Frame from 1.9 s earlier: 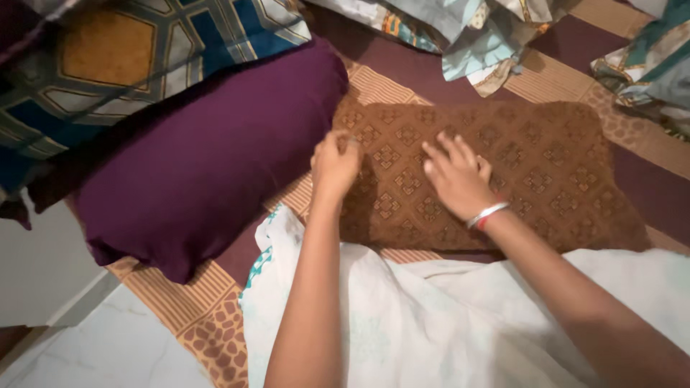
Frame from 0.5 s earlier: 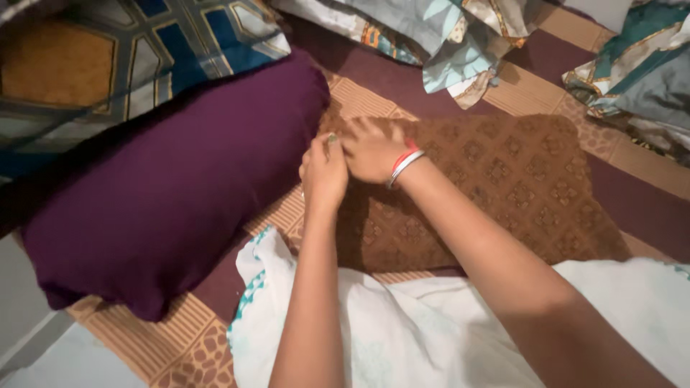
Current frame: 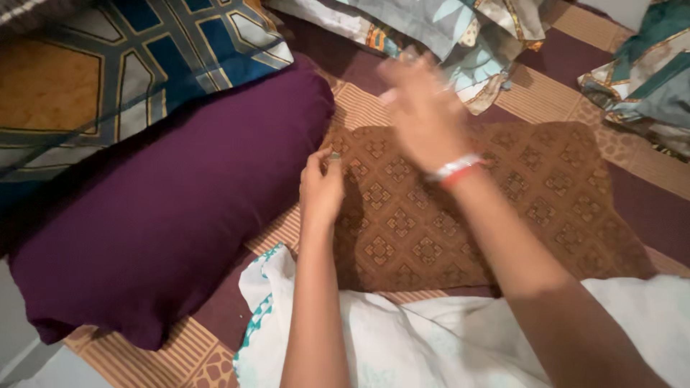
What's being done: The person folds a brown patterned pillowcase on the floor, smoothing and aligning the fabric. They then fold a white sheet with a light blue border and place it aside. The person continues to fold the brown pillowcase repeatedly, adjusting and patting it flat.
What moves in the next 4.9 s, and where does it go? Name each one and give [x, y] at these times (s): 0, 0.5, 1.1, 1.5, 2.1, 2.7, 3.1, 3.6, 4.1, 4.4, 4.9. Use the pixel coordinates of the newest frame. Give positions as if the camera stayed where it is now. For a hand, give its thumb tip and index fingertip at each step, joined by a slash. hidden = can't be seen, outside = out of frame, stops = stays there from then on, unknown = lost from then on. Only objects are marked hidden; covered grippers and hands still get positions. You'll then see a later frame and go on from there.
brown patterned pillow: [474, 207] [465, 200] [469, 222] [673, 203] outside outside outside [684, 208] [650, 195] [614, 193] [492, 237]
left hand: [335, 158]/[326, 153] [345, 170]/[304, 162] [374, 192]/[348, 197] outside [533, 77]/[530, 44] outside unknown
right hand: [389, 99]/[390, 70] [424, 146]/[428, 122] [417, 242]/[431, 192] outside outside outside unknown

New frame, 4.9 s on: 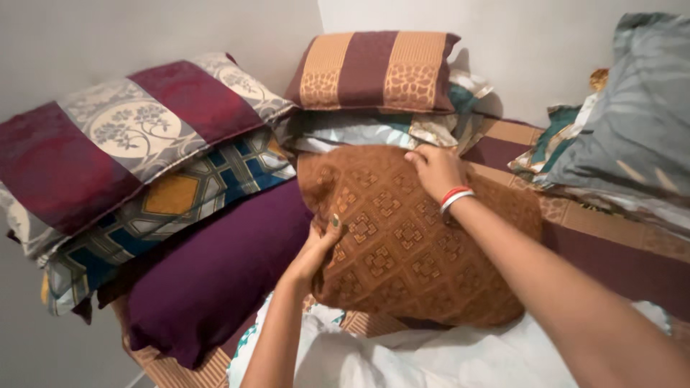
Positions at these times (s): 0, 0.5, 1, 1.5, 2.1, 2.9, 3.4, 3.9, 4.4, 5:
brown patterned pillow: [415, 237] [414, 242] [410, 243] [412, 257] [407, 245] [425, 263] [393, 260] [393, 264] [396, 252] [402, 252]
left hand: [331, 217]/[334, 215] [330, 219]/[336, 219] [339, 220]/[332, 241] [322, 223]/[295, 241] [340, 210]/[339, 204] [371, 231]/[359, 223] [326, 224]/[325, 219] [314, 228]/[307, 226] [311, 234]/[291, 233] [345, 229]/[334, 210]
right hand: [410, 155]/[411, 150] [432, 179]/[436, 180] [465, 147]/[464, 142] [428, 237]/[429, 217] [474, 109]/[469, 118] [401, 217]/[402, 233] [448, 217]/[464, 235] [441, 207]/[439, 209] [477, 228]/[481, 235] [461, 211]/[471, 186]

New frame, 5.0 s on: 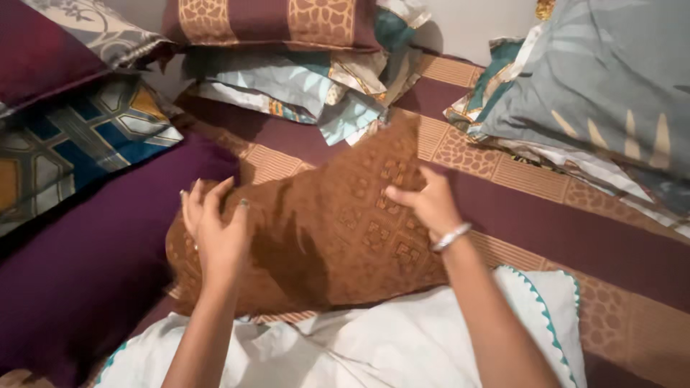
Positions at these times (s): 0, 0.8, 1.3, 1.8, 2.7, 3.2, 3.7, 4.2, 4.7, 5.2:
brown patterned pillow: [318, 232] [344, 228] [359, 218] [392, 205] [394, 230] [371, 243] [372, 245] [402, 238] [402, 133] [375, 204]
left hand: [246, 208]/[230, 183] [388, 117]/[385, 142] [395, 138]/[388, 166] [324, 183]/[323, 206] [354, 194]/[348, 209] [398, 168]/[394, 179] [403, 168]/[411, 182] [310, 188]/[265, 200] [227, 201]/[202, 164] [265, 217]/[256, 228]
right hand: [388, 179]/[401, 145] [431, 166]/[436, 149] [479, 142]/[476, 135] [501, 126]/[500, 118] [498, 145]/[499, 150] [468, 159]/[471, 155] [425, 165]/[438, 175] [460, 174]/[501, 155] [529, 156]/[553, 131] [450, 175]/[450, 159]

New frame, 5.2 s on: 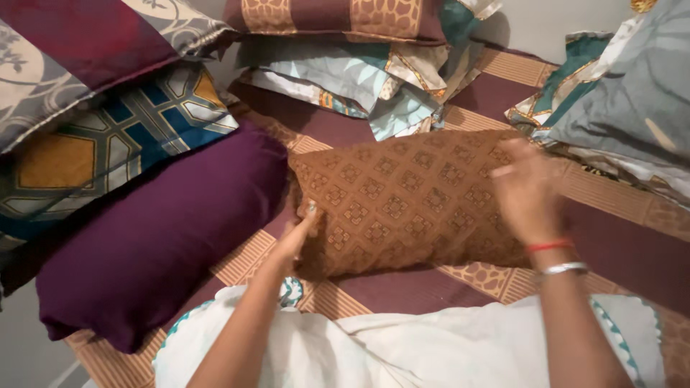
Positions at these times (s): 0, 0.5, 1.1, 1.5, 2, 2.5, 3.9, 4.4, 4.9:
brown patterned pillow: [420, 205] [417, 204] [399, 213] [402, 224] [399, 223] [393, 230] [359, 231] [375, 212] [396, 216]
left hand: [311, 214]/[301, 224] [335, 204]/[335, 188] [325, 216]/[326, 197] [303, 208]/[286, 204] [315, 184]/[314, 184] [311, 191]/[310, 191] [365, 215]/[347, 191] [309, 207]/[304, 189] [319, 118]/[306, 90]
right hand: [506, 179]/[507, 162] [486, 116]/[483, 125] [462, 90]/[466, 113] [351, 237]/[356, 249] [360, 186]/[367, 201] [340, 158]/[356, 171] [467, 196]/[466, 204] [445, 196]/[461, 157] [468, 191]/[477, 155]

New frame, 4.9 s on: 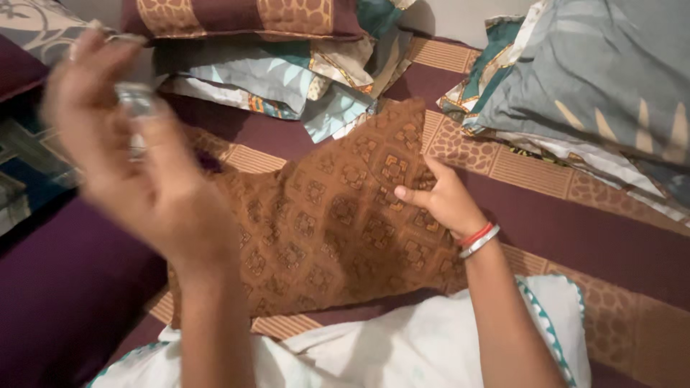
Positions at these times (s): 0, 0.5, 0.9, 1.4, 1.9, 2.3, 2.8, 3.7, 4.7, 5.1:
left hand: [194, 134]/[173, 102] [437, 116]/[425, 124] [409, 157]/[399, 159] [352, 126]/[344, 143] [281, 180]/[280, 196] [192, 117]/[218, 139] [243, 202]/[256, 221] [301, 216]/[300, 232] [373, 173]/[363, 188] [327, 177]/[327, 190]
right hand: [396, 191]/[403, 152] [472, 148]/[460, 162] [443, 146]/[433, 159] [417, 150]/[411, 162] [352, 132]/[356, 137] [299, 197]/[305, 207] [272, 218]/[287, 235] [395, 205]/[391, 221] [439, 151]/[437, 162] [432, 92]/[445, 119]

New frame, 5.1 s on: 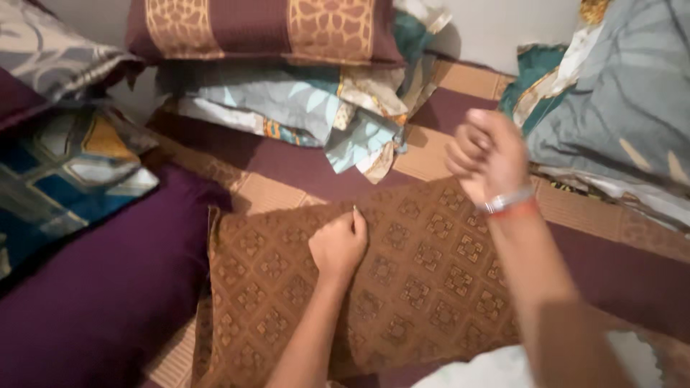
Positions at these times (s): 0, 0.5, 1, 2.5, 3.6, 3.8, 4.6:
brown patterned pillow: [356, 282] [356, 282] [356, 282] [374, 278] [375, 233] [395, 308] [385, 279]
left hand: [356, 208]/[355, 222] [218, 216]/[244, 237] [286, 244]/[275, 246] [282, 219]/[244, 218] [161, 360]/[115, 303] [205, 310]/[214, 299] [280, 274]/[237, 267]
right hand: [487, 123]/[499, 153] [381, 193]/[396, 204] [378, 207]/[387, 215] [420, 179]/[436, 176] [610, 204]/[638, 204] [549, 336]/[580, 326] [399, 260]/[403, 229]

